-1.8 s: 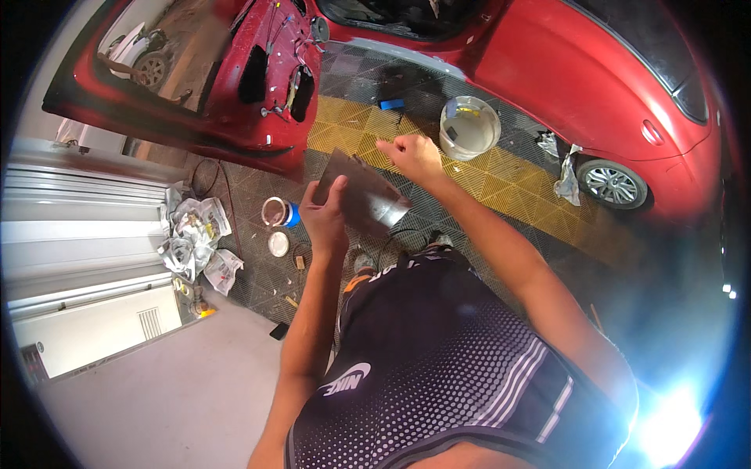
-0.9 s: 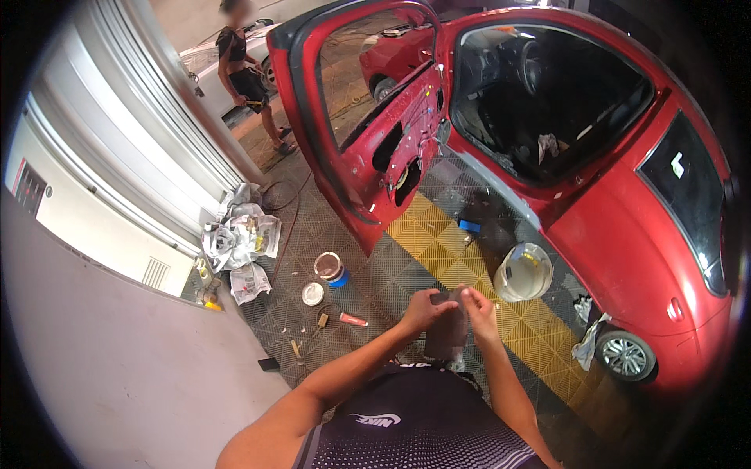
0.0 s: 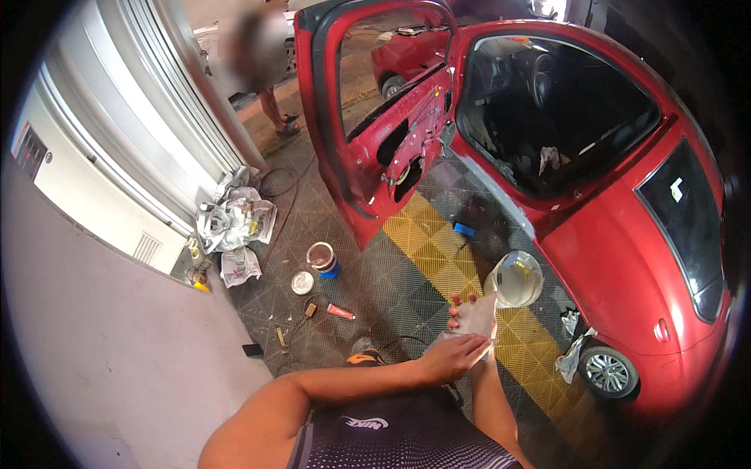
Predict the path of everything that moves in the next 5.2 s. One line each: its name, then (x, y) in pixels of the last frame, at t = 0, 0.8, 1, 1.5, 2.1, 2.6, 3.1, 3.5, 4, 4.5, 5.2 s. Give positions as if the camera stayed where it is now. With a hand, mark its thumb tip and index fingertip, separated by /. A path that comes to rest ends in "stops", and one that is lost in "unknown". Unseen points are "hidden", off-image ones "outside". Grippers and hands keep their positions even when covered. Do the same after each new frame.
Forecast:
thin rectangular steel putty spreader: (472, 349) (492, 342) (506, 325) (504, 313) (505, 338) (495, 326) (520, 311) (488, 334) (477, 313) (471, 284) (398, 340)
thin rectangular steel putty spreader: (476, 319) (499, 320) (499, 314) (500, 347) (495, 348) (508, 334) (517, 333) (510, 328) (490, 330) (466, 326) (457, 311)
left hand: (470, 356)/(492, 337) (492, 343)/(507, 323) (505, 343)/(523, 316) (506, 319)/(514, 299) (494, 345)/(515, 336) (496, 330)/(505, 316) (517, 330)/(534, 309) (485, 350)/(509, 341) (476, 328)/(498, 315) (486, 254)/(471, 245) (430, 319)/(428, 316)
right hand: (497, 301)/(472, 295) (512, 306)/(494, 305) (516, 305)/(493, 308) (518, 324)/(502, 318) (510, 320)/(497, 323) (523, 336)/(529, 321) (537, 336)/(515, 301) (490, 339)/(519, 300) (475, 341)/(501, 299) (438, 341)/(452, 315) (443, 316)/(449, 302)

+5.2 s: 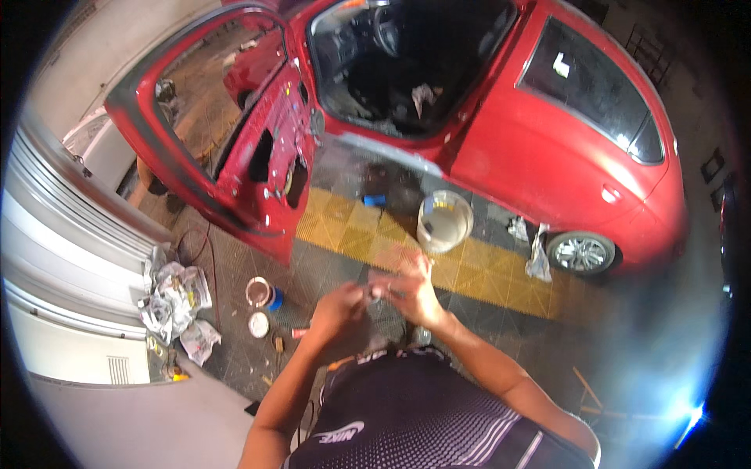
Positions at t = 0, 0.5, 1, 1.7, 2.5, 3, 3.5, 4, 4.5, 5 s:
thin rectangular steel putty spreader: (350, 334) (325, 314) (345, 321) (381, 280) (377, 282) (387, 293) (386, 286) (372, 284) (376, 285) (376, 278)
thin rectangular steel putty spreader: (387, 281) (320, 254) (391, 279) (421, 270) (393, 305) (395, 315) (399, 309) (392, 306) (395, 309) (396, 301)
left hand: (367, 301)/(366, 299) (307, 265)/(311, 274) (369, 267)/(374, 277) (377, 290)/(368, 277) (381, 287)/(373, 277) (389, 293)/(382, 283) (391, 288)/(380, 278) (378, 286)/(364, 277) (382, 289)/(369, 283) (377, 274)/(367, 268)
right hand: (377, 292)/(374, 277) (414, 288)/(421, 290) (395, 259)/(376, 256) (457, 229)/(412, 227) (400, 296)/(398, 288) (405, 303)/(415, 308) (413, 297)/(415, 295) (407, 293)/(400, 281) (406, 292)/(402, 291) (404, 279)/(404, 280)

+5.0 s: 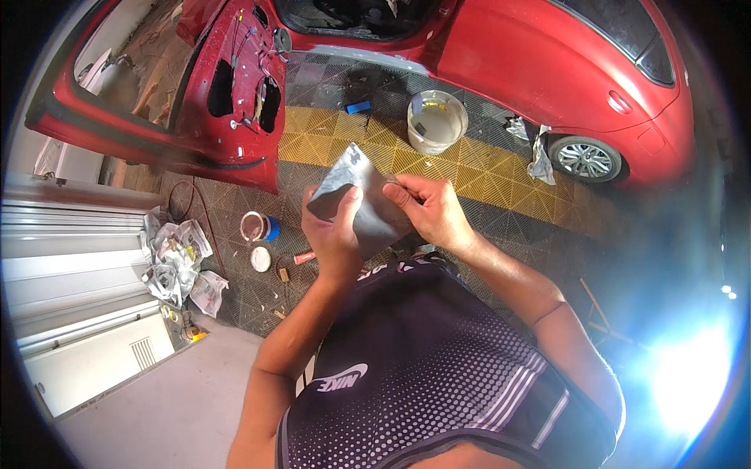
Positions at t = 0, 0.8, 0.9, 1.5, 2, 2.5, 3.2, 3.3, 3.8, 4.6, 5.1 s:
thin rectangular steel putty spreader: (352, 192) (363, 198) (364, 199) (358, 189) (354, 194) (356, 218) (342, 213) (334, 203) (331, 219) (328, 230) (305, 198)
thin rectangular steel putty spreader: (380, 216) (389, 225) (390, 226) (386, 210) (390, 213) (391, 211) (361, 206) (353, 204) (345, 206) (334, 223) (383, 230)
left hand: (352, 187)/(341, 183) (373, 201)/(360, 199) (374, 201)/(360, 199) (364, 188)/(352, 187) (358, 191)/(343, 190) (356, 210)/(348, 206) (339, 200)/(342, 199) (337, 192)/(341, 190) (318, 209)/(320, 208) (317, 220)/(323, 230) (311, 205)/(304, 192)
right hand: (387, 189)/(388, 190) (398, 204)/(409, 205) (399, 205)/(410, 205) (391, 186)/(383, 176) (382, 195)/(382, 195) (383, 160)/(391, 177) (360, 178)/(358, 148) (347, 210)/(334, 177) (441, 195)/(448, 200) (436, 204)/(438, 202) (389, 212)/(384, 210)

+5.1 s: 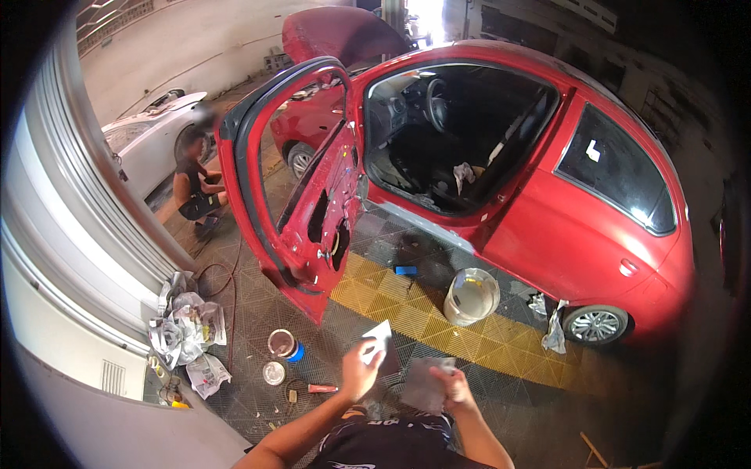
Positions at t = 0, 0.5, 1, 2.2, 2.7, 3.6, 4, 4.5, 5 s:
thin rectangular steel putty spreader: (375, 344) (435, 383) (451, 419) (437, 369) (441, 349) (411, 300) (406, 396) (369, 397) (394, 401)
thin rectangular steel putty spreader: (427, 383) (457, 356) (455, 363) (468, 364) (451, 362) (417, 363) (457, 326) (408, 354) (422, 358)
left hand: (379, 350)/(375, 338) (425, 399)/(447, 381) (441, 424)/(464, 406) (437, 376)/(444, 349) (440, 354)/(435, 322) (397, 269)/(409, 281) (429, 352)/(432, 344) (391, 358)/(387, 353) (406, 366)/(404, 364)
right hand: (437, 370)/(430, 368) (508, 351)/(446, 334) (457, 344)/(420, 346) (473, 360)/(468, 349) (467, 354)/(442, 328) (396, 393)/(420, 335) (441, 341)/(475, 299) (448, 354)/(452, 347) (458, 358)/(461, 358)

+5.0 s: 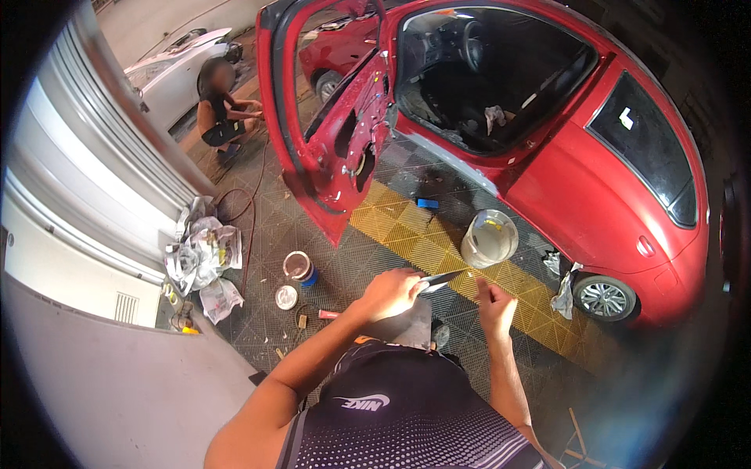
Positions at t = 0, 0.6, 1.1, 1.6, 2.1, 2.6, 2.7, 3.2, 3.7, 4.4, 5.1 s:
thin rectangular steel putty spreader: (405, 324) (422, 272) (420, 278) (482, 285) (461, 281) (490, 306) (493, 304) (485, 297) (481, 291) (512, 289) (486, 282)
thin rectangular steel putty spreader: (439, 280) (416, 205) (406, 219) (371, 241) (445, 340) (452, 369) (457, 366) (493, 340) (433, 245) (466, 306) (447, 228)
left hand: (421, 286)/(419, 285) (406, 224)/(404, 218) (400, 234)/(396, 242) (367, 236)/(362, 233) (430, 360)/(460, 358) (438, 391)/(469, 394) (447, 383)/(478, 384) (475, 348)/(512, 332) (440, 257)/(454, 235) (465, 316)/(482, 295) (453, 219)/(447, 186)
right hand: (474, 286)/(476, 288) (417, 323)/(426, 305) (444, 301)/(468, 261) (516, 261)/(472, 246) (495, 252)/(444, 258) (515, 297)/(483, 255) (517, 297)/(487, 251) (489, 288)/(473, 256) (471, 292)/(482, 278) (557, 291)/(530, 255) (476, 298)/(489, 252)

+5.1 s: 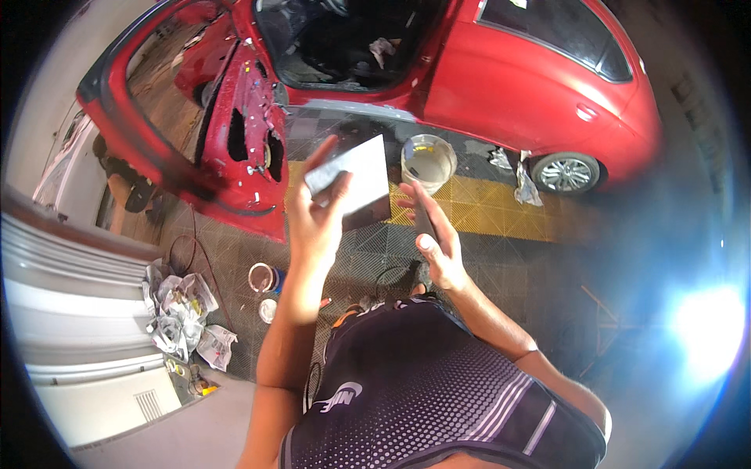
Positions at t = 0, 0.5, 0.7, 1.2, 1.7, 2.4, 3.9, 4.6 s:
thin rectangular steel putty spreader: (422, 218) (400, 215) (381, 222) (300, 224) (248, 173) (222, 231) (386, 265) (332, 223)
thin rectangular steel putty spreader: (352, 184) (365, 264) (373, 296) (305, 289) (291, 223) (387, 196) (425, 270) (407, 246)
left hand: (352, 173)/(333, 141) (360, 221)/(341, 198) (378, 243)/(369, 222) (292, 251)/(293, 255) (249, 196)/(262, 206) (219, 244)/(216, 237) (392, 269)/(394, 242) (342, 221)/(296, 201)
right hand: (417, 241)/(414, 185) (382, 232)/(395, 188) (382, 206)/(391, 178) (390, 215)/(396, 212) (345, 240)/(359, 252) (424, 150)/(357, 160) (438, 230)/(409, 213) (399, 208)/(376, 207)

